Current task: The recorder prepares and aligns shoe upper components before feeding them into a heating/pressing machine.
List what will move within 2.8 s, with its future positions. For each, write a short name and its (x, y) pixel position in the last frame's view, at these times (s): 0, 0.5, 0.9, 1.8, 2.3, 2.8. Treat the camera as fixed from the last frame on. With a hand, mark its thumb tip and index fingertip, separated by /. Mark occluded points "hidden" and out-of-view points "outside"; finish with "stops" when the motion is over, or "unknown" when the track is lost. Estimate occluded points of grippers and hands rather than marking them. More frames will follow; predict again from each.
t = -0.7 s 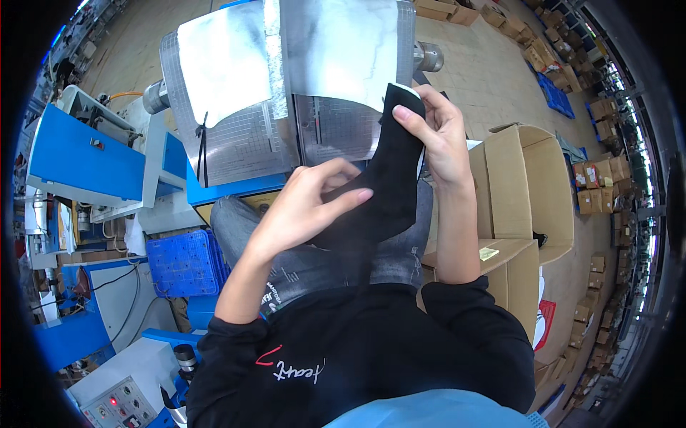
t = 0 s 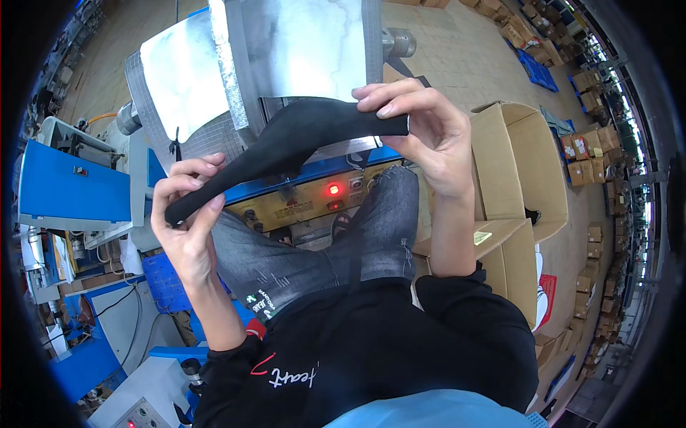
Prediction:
black shoe upper with white lining: (292, 137) (309, 216) (319, 213) (291, 227) (284, 227) (291, 236)
left hand: (228, 197)/(203, 182) (253, 197)/(260, 183) (294, 216)/(298, 194) (204, 236)/(200, 212) (214, 232)/(205, 209) (248, 220)/(233, 172)
right hand: (384, 138)/(385, 111) (408, 146)/(340, 114) (343, 221)/(320, 122) (360, 183)/(343, 176) (364, 183)/(344, 168) (338, 213)/(328, 203)

